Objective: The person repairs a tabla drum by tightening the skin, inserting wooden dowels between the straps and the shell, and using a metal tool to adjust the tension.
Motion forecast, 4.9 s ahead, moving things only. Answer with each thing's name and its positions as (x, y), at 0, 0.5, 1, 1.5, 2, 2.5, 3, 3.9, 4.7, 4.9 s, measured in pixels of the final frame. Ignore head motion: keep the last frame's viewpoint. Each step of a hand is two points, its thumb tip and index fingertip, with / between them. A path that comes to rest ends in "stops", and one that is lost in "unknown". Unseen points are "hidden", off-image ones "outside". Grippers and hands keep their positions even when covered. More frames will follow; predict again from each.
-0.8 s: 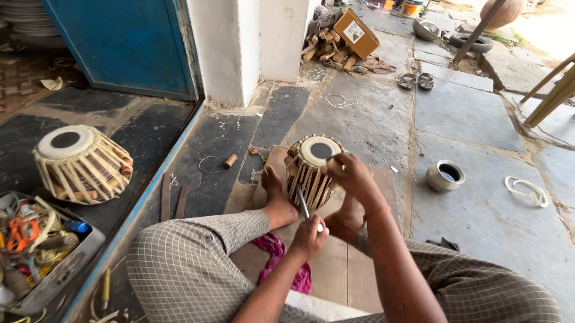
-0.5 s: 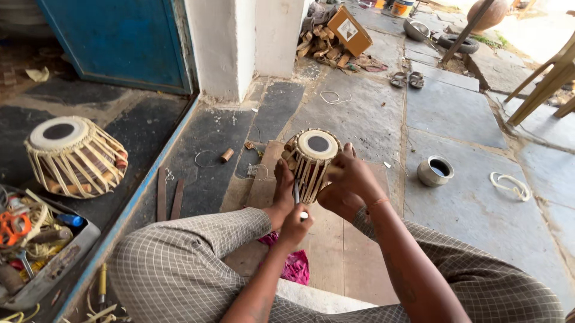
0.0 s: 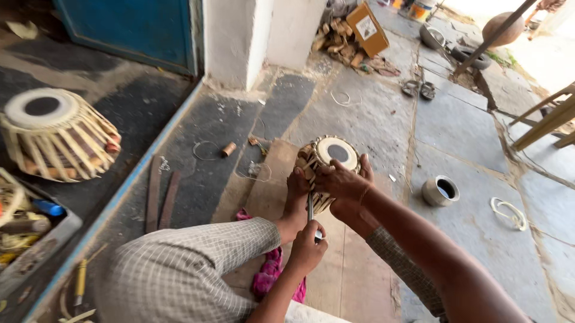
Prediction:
small tabla drum: (331, 169) (336, 158) (324, 170) (315, 165) (325, 158) (325, 158) (325, 158) (332, 165) (328, 166) (328, 160)
metal hook tool: (311, 212) (316, 192) (289, 194) (250, 177) (221, 195) (255, 178) (316, 189) (315, 200) (308, 203) (307, 198)
short wooden dowel: (228, 150) (228, 150) (228, 150) (228, 150) (224, 136) hidden hidden hidden hidden hidden
left hand: (323, 241)/(320, 235) (329, 219)/(325, 215) (296, 214)/(291, 212) (265, 196)/(259, 195) (245, 222)/(235, 219) (288, 204)/(283, 201) (311, 170)/(307, 165) (330, 230)/(327, 226) (321, 231)/(320, 222) (317, 224)/(315, 218)
right hand: (352, 179)/(331, 164) (333, 185)/(319, 159) (306, 186)/(302, 158) (328, 171)/(344, 143) (214, 158)/(220, 138) (262, 185)/(259, 175) (343, 239)/(342, 235) (338, 192)/(339, 184) (330, 188)/(314, 177) (319, 182)/(308, 169)

